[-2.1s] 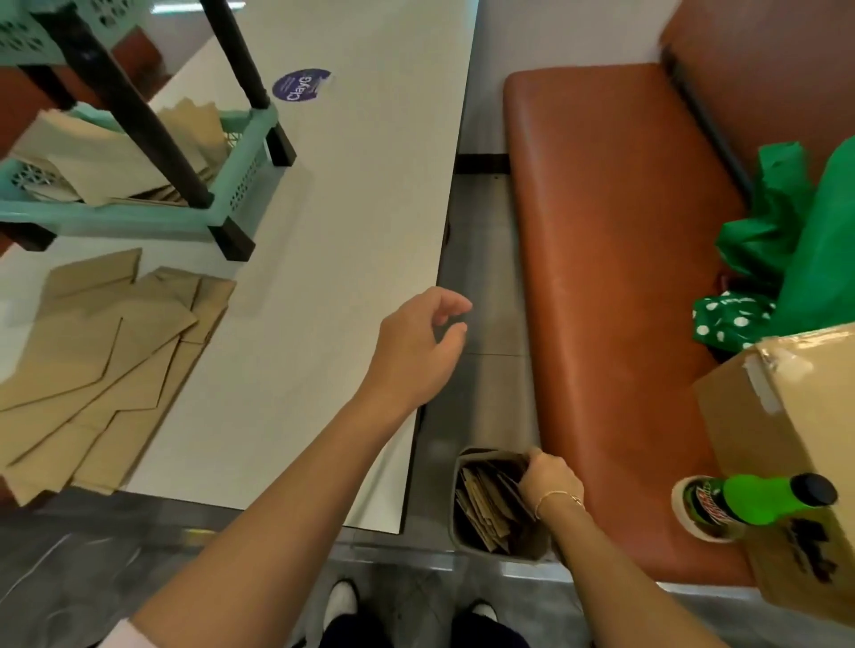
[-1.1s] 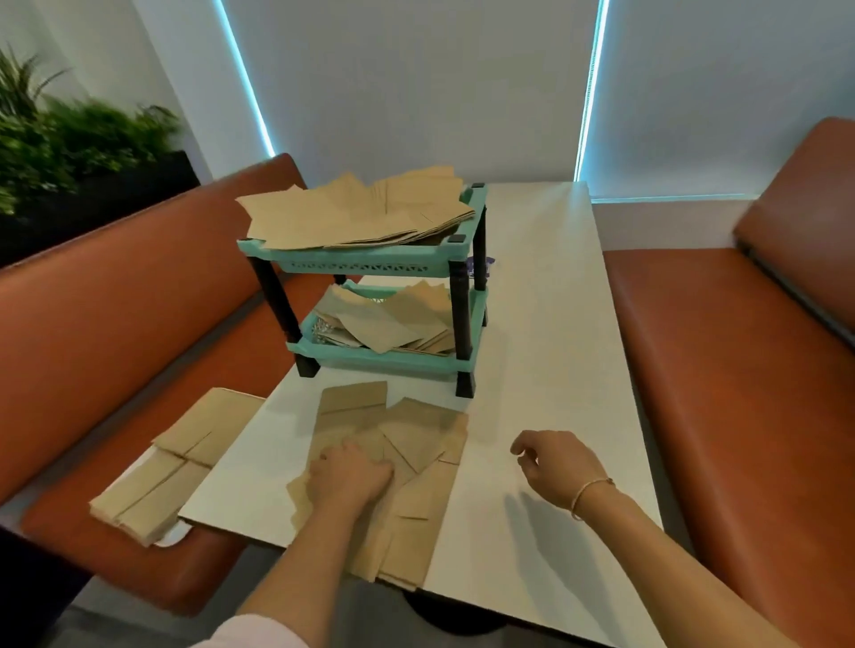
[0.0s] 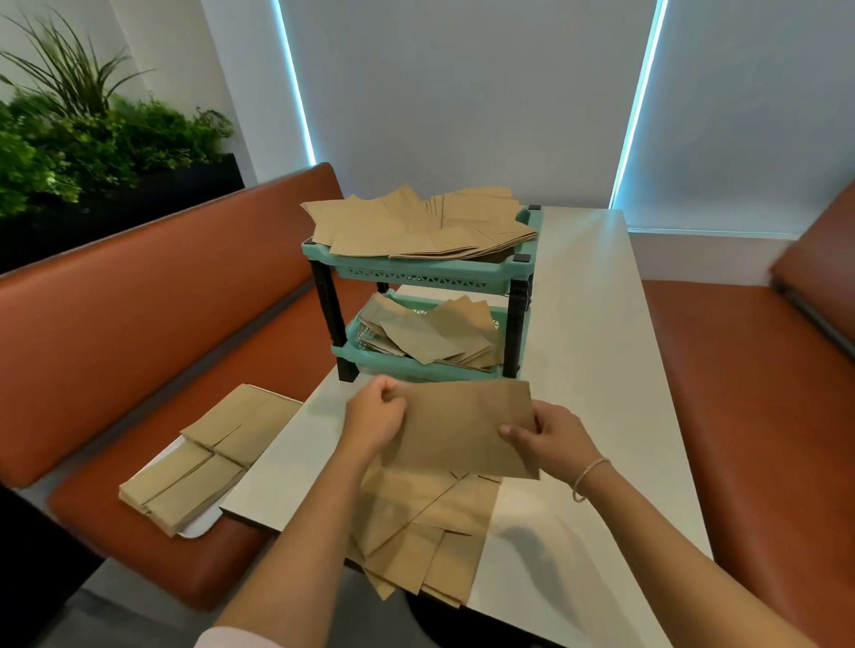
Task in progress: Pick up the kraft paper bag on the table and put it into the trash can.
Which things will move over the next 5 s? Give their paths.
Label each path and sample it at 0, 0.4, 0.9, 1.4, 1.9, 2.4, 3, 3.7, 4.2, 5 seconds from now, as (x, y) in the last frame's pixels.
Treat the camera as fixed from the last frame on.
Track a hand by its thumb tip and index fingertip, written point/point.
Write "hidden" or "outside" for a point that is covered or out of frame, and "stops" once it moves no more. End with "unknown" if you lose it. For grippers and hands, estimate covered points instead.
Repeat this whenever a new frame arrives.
kraft paper bag: (458, 428) (522, 432) (533, 443) (556, 468) (600, 501) outside outside outside hidden hidden
kraft paper bag: (397, 501) (418, 487) (412, 489) (414, 479) (546, 470) (827, 517) outside outside hidden hidden
kraft paper bag: hidden hidden hidden hidden (408, 470) (408, 470) (408, 470) (408, 470) (408, 470) (466, 466)
left hand: (397, 400)/(407, 395) (427, 483)/(382, 440) (428, 484)/(377, 444) (411, 437)/(405, 434) (555, 447)/(559, 442) (698, 446)/(693, 435) (732, 483)/(741, 478) (693, 461)/(696, 456) (533, 425)/(519, 407) (480, 447)/(461, 406)
right hand: (495, 423)/(497, 408) (586, 423)/(570, 422) (595, 434)/(580, 434) (617, 454)/(605, 454) (648, 464)/(666, 448) outside outside (766, 628)/(741, 613) (700, 428)/(681, 414) (517, 430)/(528, 390)

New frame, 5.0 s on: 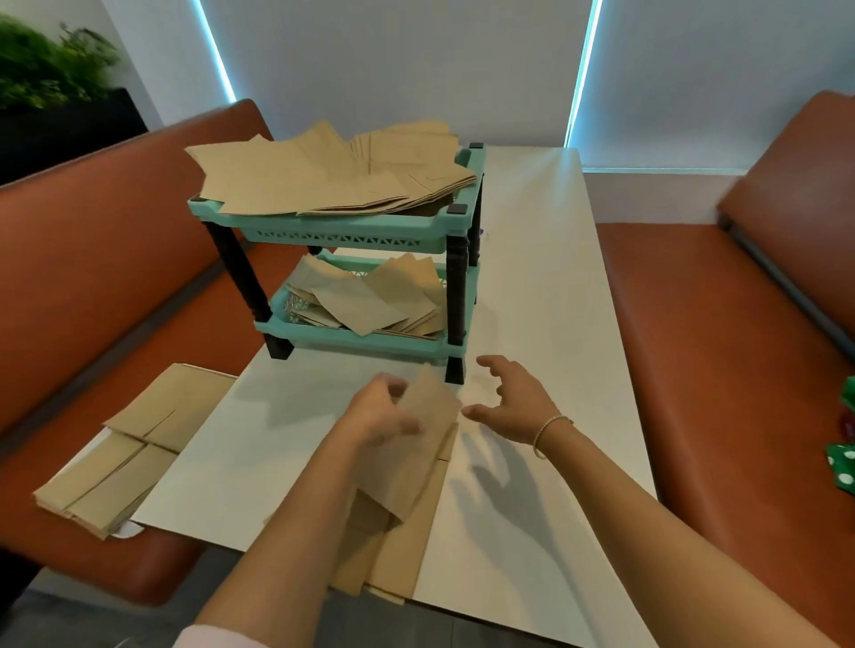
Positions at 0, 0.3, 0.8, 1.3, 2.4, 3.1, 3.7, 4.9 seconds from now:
kraft paper bag: (412, 444) (454, 458) (458, 470) (489, 441) (751, 614) outside hidden hidden
kraft paper bag: hidden (374, 463) (379, 460) (447, 455) (754, 619) outside hidden hidden
few kraft paper bags: (412, 534) (412, 534) (412, 534) (412, 534) (412, 534) (412, 534) (419, 460) (512, 490)
left hand: (423, 425)/(402, 380) (394, 419)/(351, 402) (381, 421)/(354, 385) (483, 372)/(484, 362) (767, 493)/(751, 474) (710, 493)/(710, 483) (437, 437)/(413, 429) (515, 424)/(495, 381)
right hand: (461, 404)/(474, 358) (472, 410)/(470, 404) (469, 413)/(479, 413) (509, 379)/(529, 382) (779, 604)/(737, 573) (716, 619)/(689, 596) (635, 420)/(610, 410) (528, 433)/(525, 398)

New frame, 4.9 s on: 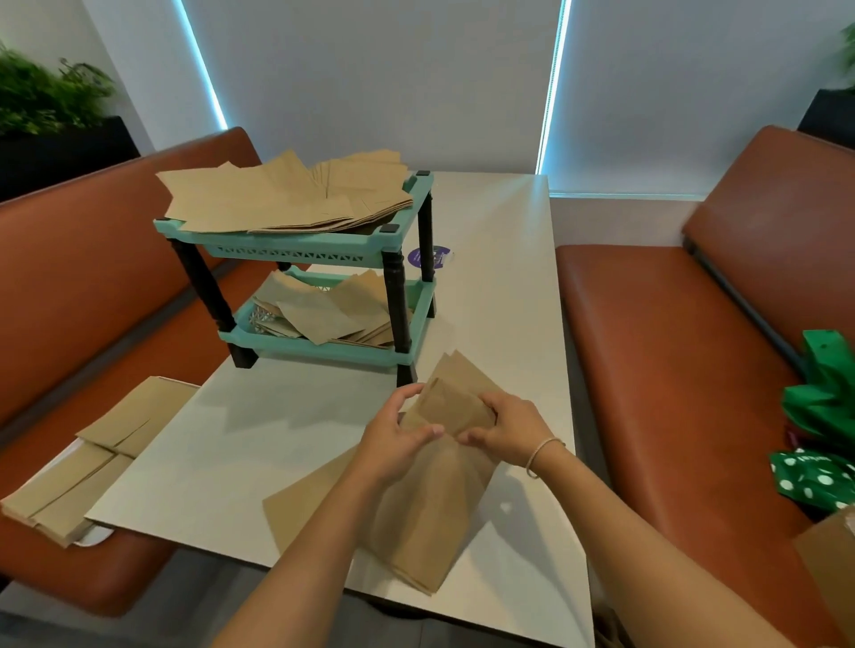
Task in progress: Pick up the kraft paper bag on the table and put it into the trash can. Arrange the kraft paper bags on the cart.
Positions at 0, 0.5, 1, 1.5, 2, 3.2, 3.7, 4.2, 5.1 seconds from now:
few kraft paper bags: (434, 481) (465, 480) (484, 488) (519, 485) (625, 486) outside outside (600, 645) hidden
kraft paper bag: (307, 501) (307, 501) (370, 518) (452, 482) (641, 498) outside (617, 643) (603, 638) hidden
left hand: (445, 422)/(429, 384) (438, 405)/(447, 412) (401, 462)/(355, 421) (482, 409)/(472, 409) (643, 419)/(627, 392) (660, 458)/(667, 456) (659, 462)/(667, 460) (653, 459)/(660, 458) (541, 372)/(541, 364)
right hand: (457, 431)/(460, 400) (504, 427)/(514, 408) (528, 438)/(510, 388) (557, 434)/(562, 432) (648, 436)/(647, 394) outside outside/(630, 644) outside/(615, 643) (594, 408)/(581, 399)

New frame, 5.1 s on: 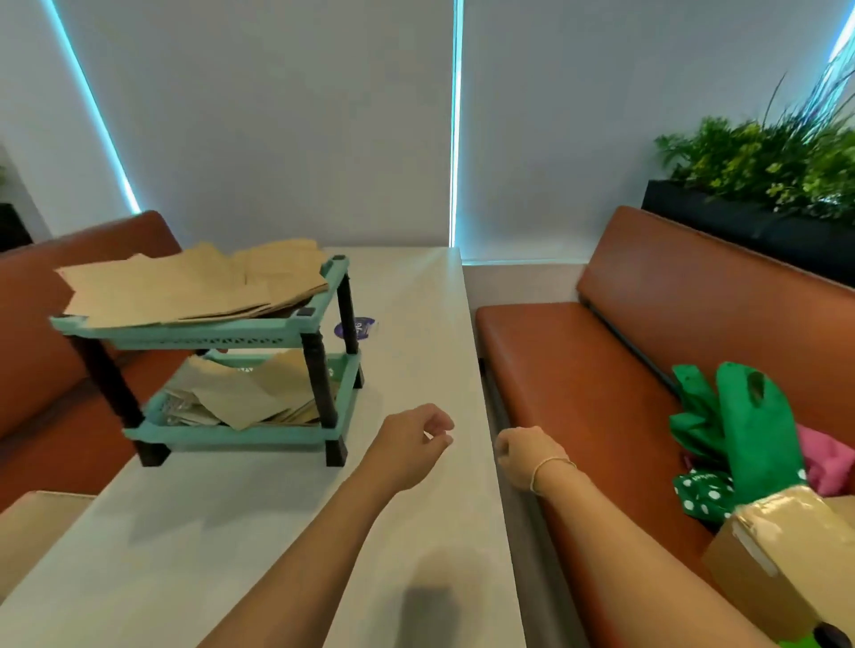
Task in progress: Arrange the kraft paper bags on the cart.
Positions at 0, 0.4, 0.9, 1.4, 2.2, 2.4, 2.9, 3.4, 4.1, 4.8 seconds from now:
stack of kraft paper bags: (174, 287) (174, 287) (174, 287) (174, 287) (198, 287) (207, 290) (208, 299) (198, 288) (190, 272) (65, 254)
left hand: (451, 429)/(452, 421) (351, 384)/(355, 375) (273, 335)/(282, 324) (193, 292)/(185, 274) (161, 282)/(118, 274) (171, 274)/(140, 255) (168, 277)/(146, 251) (155, 263)/(134, 235) (132, 250)/(125, 234) (4, 276)/(4, 256)
right hand: (505, 455)/(495, 448) (377, 387)/(375, 375) (309, 324)/(299, 316) (277, 292)/(272, 282) (231, 281)/(245, 272) (231, 284)/(251, 274) (231, 281)/(259, 269) (236, 291)/(266, 268) (239, 260)/(257, 241) (107, 210)/(115, 192)

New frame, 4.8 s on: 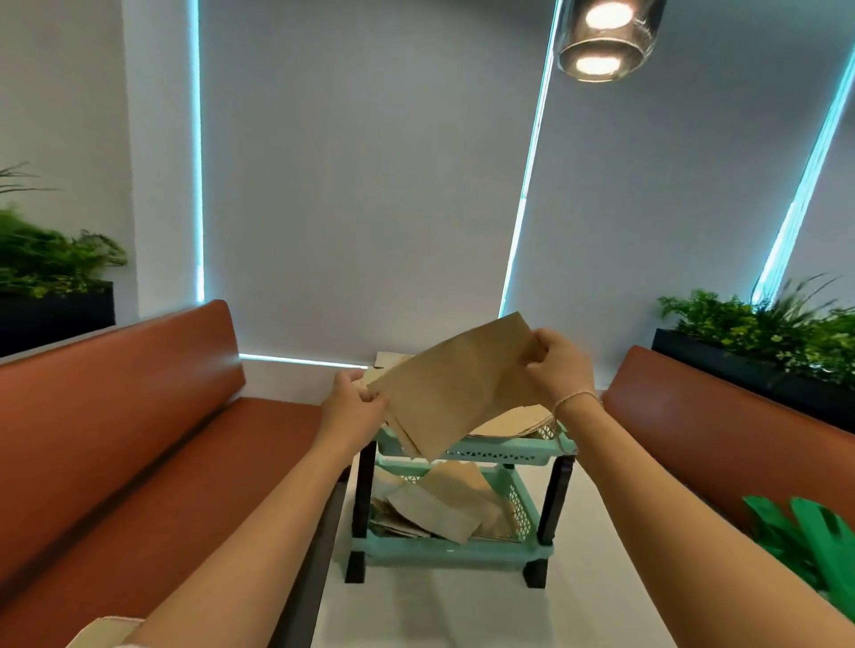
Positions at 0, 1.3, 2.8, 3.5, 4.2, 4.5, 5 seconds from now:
stack of kraft paper bags: (454, 383) (446, 347) (450, 383) (427, 396) (419, 380) (423, 384) (420, 390)
kraft paper bag: hidden hidden hidden (495, 416) (510, 404) (511, 387) (494, 338)
left hand: (388, 395)/(365, 374) (446, 319)/(444, 315) (429, 366)/(434, 361) (411, 372)/(410, 364) (405, 354)/(406, 352) (409, 359)/(410, 357) (409, 362)/(409, 359)
right hand: (537, 361)/(521, 345) (461, 317)/(480, 302) (472, 364)/(482, 328) (516, 403)/(542, 404) (540, 390)/(544, 383) (548, 357)/(544, 345) (527, 276)/(521, 260)

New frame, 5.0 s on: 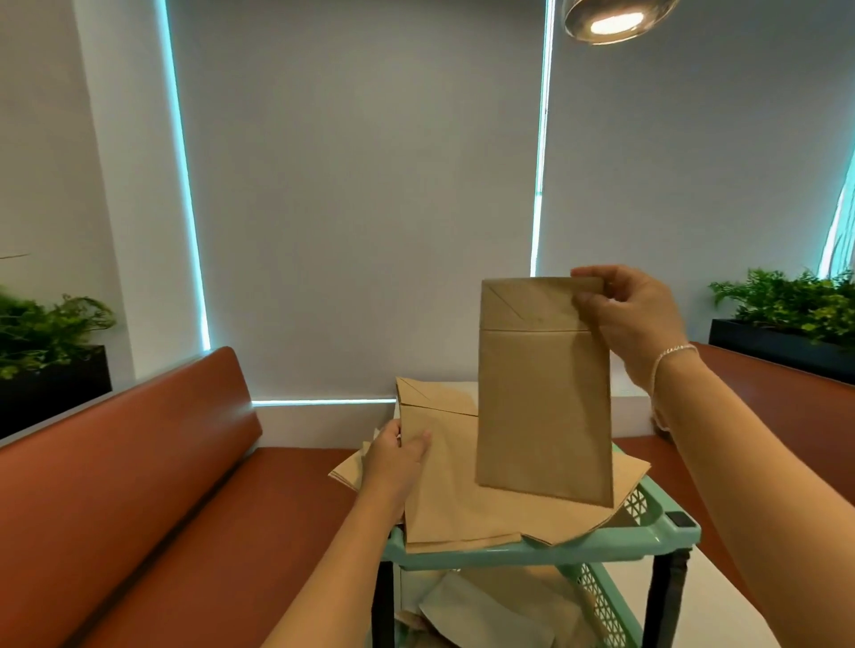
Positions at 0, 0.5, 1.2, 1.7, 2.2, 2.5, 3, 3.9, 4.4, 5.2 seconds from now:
stack of kraft paper bags: (448, 468) (404, 457) (437, 474) (445, 469) (445, 470) (452, 473) (451, 472) (437, 477) (405, 476) (452, 482)
kraft paper bag: (545, 390) (462, 457) (450, 466) (449, 466) (448, 467) (452, 470) (451, 469) (434, 472) hidden hidden
kraft paper bag: hidden hidden (565, 490) (565, 490) (565, 490) (565, 490) (573, 499) (525, 448) (431, 492) (451, 496)
left hand: (428, 425)/(428, 420) (410, 409)/(429, 419) (422, 420)/(417, 410) (422, 423)/(387, 387) (418, 426)/(419, 421) (419, 426)/(419, 419) (417, 425)/(417, 420) (417, 419)/(423, 417) (404, 409)/(411, 410) (415, 419)/(416, 419)
right hand: (581, 293)/(569, 271) (492, 389)/(495, 371) (458, 395)/(468, 418) (457, 410)/(452, 404) (451, 410)/(458, 391) (529, 416)/(549, 420) (617, 453)/(631, 445) (536, 313)/(523, 291) (492, 389)/(488, 370) (514, 415)/(530, 414)

